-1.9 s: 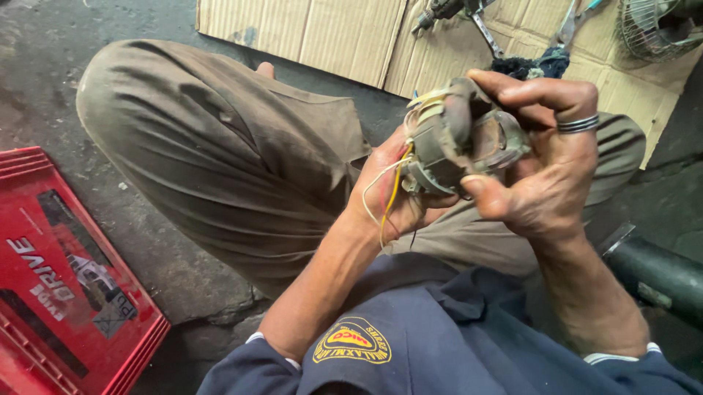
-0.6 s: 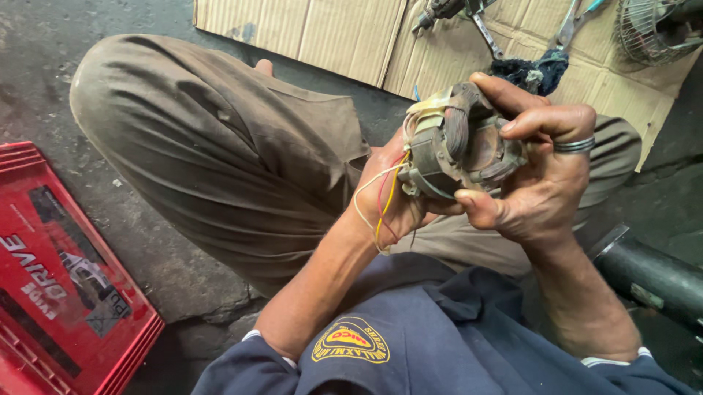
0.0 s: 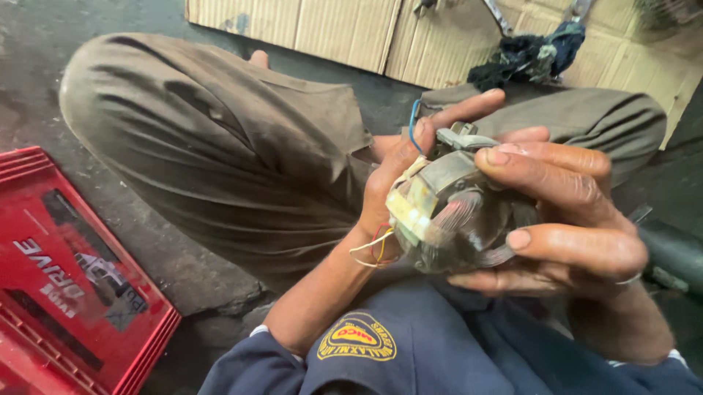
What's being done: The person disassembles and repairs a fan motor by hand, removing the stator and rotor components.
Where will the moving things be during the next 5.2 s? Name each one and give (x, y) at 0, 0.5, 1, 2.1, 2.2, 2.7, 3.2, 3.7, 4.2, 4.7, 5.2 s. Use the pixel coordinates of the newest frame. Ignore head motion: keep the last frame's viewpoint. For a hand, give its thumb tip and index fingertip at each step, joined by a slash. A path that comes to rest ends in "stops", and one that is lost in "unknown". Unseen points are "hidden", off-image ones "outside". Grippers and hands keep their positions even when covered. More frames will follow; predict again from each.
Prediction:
motor stator with coils and colored wires: (459, 213) (461, 218) (476, 162) (487, 143) (486, 140) (486, 139) (422, 137) (391, 124) (386, 98) (393, 116) (425, 129)
rotor with silver end housing: outside outside outside outside outside outside outside outside outside (593, 29) (478, 105)
metal motor end bracket: (464, 137) (477, 146) hidden hidden hidden hidden (414, 148) (385, 128) (385, 124) (385, 121) (385, 117)
left hand: (422, 118)/(494, 109) (431, 115)/(509, 120) (422, 124)/(463, 114) (426, 122)/(464, 117) (427, 123)/(466, 120) (420, 126)/(464, 120) (406, 110)/(444, 98) (355, 87)/(408, 52) (357, 94)/(387, 68) (357, 93)/(380, 49) (352, 92)/(397, 48)
right hand: (451, 274)/(532, 225) (464, 258)/(533, 235) (476, 233)/(545, 138) (497, 204)/(549, 121) (497, 203)/(543, 120) (499, 208)/(541, 124) (554, 105)/outside outside outside (553, 97)/outside (452, 179)/(570, 48)

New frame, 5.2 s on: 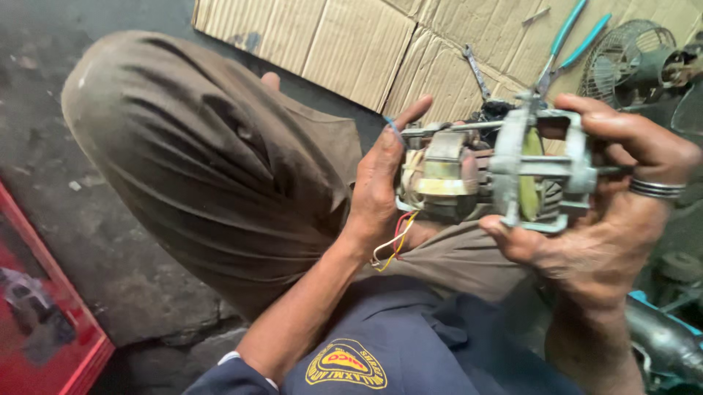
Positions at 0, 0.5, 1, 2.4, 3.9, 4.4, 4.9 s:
motor stator with coils and colored wires: (444, 176) (484, 186) (489, 187) (504, 203) (491, 198) (466, 178) (458, 180)
rotor with silver end housing: (536, 170) (538, 188) (541, 194) (555, 208) (574, 215) (549, 182) (604, 171)
metal motor end bracket: (409, 159) (456, 150) (463, 148) (473, 163) (438, 168) (422, 145) (423, 143)
left hand: (388, 133)/(425, 102) (413, 148)/(429, 110) (423, 144)/(448, 123) (439, 156)/(469, 127) (419, 138)/(481, 114) (431, 179)/(447, 130) (412, 170)/(435, 127)
right hand: (479, 224)/(594, 139) (511, 244)/(599, 164) (522, 241)/(598, 170) (572, 232)/(593, 160) (595, 265)/(608, 159) (585, 214)/(619, 119) (651, 190)/(652, 106)

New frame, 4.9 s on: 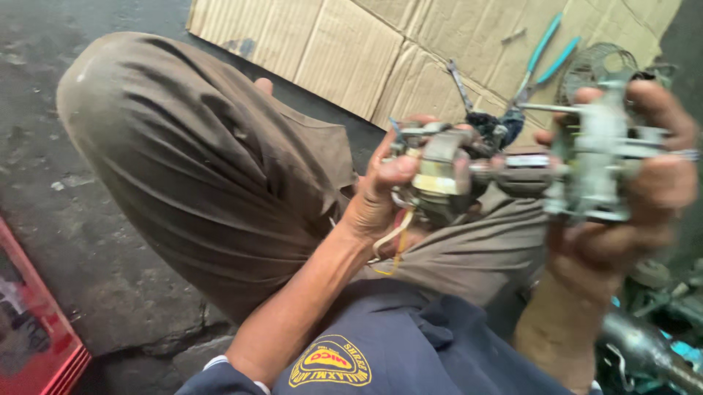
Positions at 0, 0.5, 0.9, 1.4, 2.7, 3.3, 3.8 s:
motor stator with coils and colored wires: (446, 176) (432, 169) (442, 186) (427, 184) (393, 83) (402, 65) (402, 65)
rotor with silver end housing: (582, 159) (511, 90) (460, 76) (458, 82) (498, 168) (493, 220) (449, 194)
metal motor end bracket: (411, 143) (399, 129) (408, 149) (391, 148) (362, 56) (344, 50) (344, 50)
left hand: (402, 162)/(423, 123) (375, 151)/(416, 116) (390, 171)/(421, 128) (379, 170)/(407, 118) (422, 57)/(387, 41) (508, 202)/(495, 152) (430, 149)/(447, 159)
right hand: (625, 175)/(622, 102) (567, 52)/(522, 58) (502, 45)/(461, 47) (502, 53)/(460, 53) (527, 154)/(486, 131) (512, 185)/(464, 173) (475, 245)/(506, 206)

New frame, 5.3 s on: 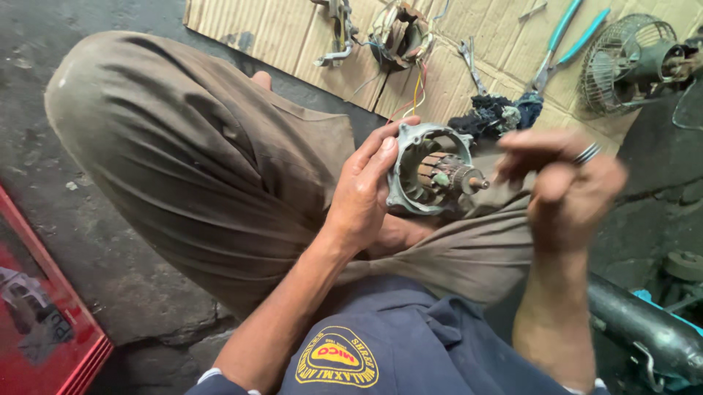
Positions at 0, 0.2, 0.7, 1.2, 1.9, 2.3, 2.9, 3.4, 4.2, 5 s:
motor stator with coils and colored wires: (400, 35) (400, 35) (456, 21) (472, 127) (437, 148) (447, 141) (454, 139) (457, 150) (476, 144) (463, 148)
rotor with silver end housing: (433, 170) (427, 169) (400, 147) (398, 145) (395, 151) (396, 145) (401, 146) (413, 153) (422, 152) (406, 143)
left hand: (394, 140)/(419, 122) (381, 140)/(406, 117) (350, 129)/(374, 106) (360, 125)/(376, 103) (374, 129)/(389, 107) (372, 129)/(384, 103) (378, 135)/(389, 108) (386, 135)/(404, 116) (394, 137)/(410, 110) (387, 137)/(401, 117)
right hand: (513, 167)/(508, 146) (435, 56)/(453, 13) (435, 28)/outside (446, 180)/(499, 51) (418, 197)/(431, 107) (418, 191)/(453, 95) (450, 140)/(462, 80) (469, 231)/(480, 115) (431, 185)/(508, 123) (411, 199)/(497, 122)

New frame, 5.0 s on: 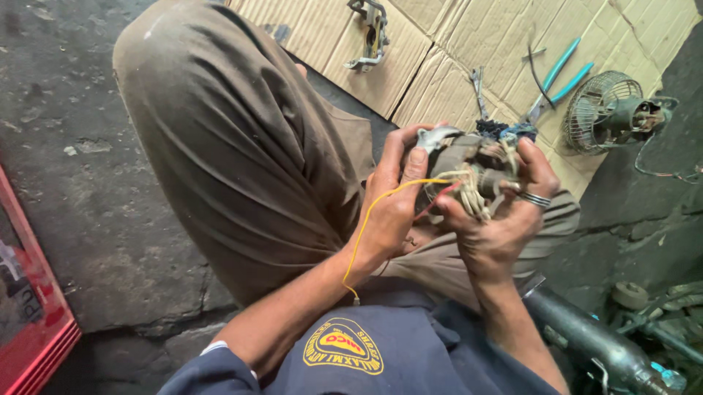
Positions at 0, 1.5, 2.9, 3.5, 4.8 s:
motor stator with coils and colored wires: (475, 176) (485, 269) (464, 146) (479, 151) (543, 200)
rotor with silver end housing: (437, 159) (488, 236) (455, 157) (462, 159) (495, 193)
left hand: (423, 150)/(434, 135) (492, 293)/(513, 215) (449, 124)/(461, 130) (451, 126)/(469, 132) (500, 245)/(511, 137)
right hand: (432, 212)/(518, 155) (589, 290)/(488, 221) (498, 160)/(471, 138) (448, 199)/(527, 117) (677, 289)/(679, 155)

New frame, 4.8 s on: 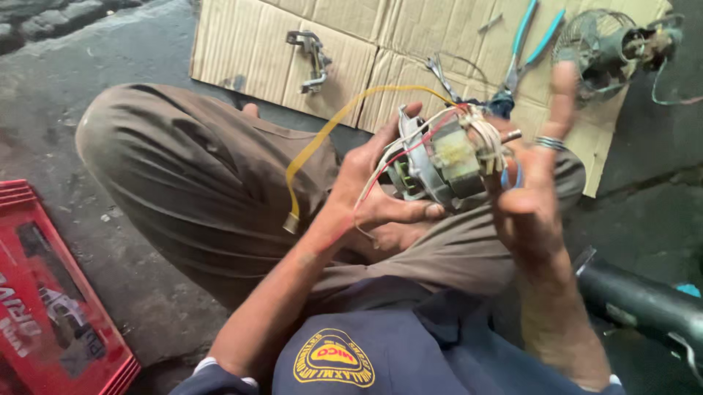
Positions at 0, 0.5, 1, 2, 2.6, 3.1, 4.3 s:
motor stator with coils and colored wires: (466, 156) (464, 149) (457, 161) (457, 224) (474, 214) (489, 206) (503, 198)
rotor with silver end housing: (417, 165) (417, 160) (403, 172) (411, 225) (374, 224) (413, 219) (420, 221)
left hand: (438, 213)/(416, 107) (436, 212)/(417, 106) (407, 232)/(393, 102) (434, 279)/(424, 159) (370, 254)/(377, 148) (430, 284)/(405, 140) (432, 293)/(414, 141)
right hand: (533, 213)/(558, 67) (572, 146)/(509, 71) (436, 222)/(462, 122) (453, 277)/(547, 120) (485, 269)/(535, 159) (484, 260)/(541, 119) (495, 239)/(554, 128)

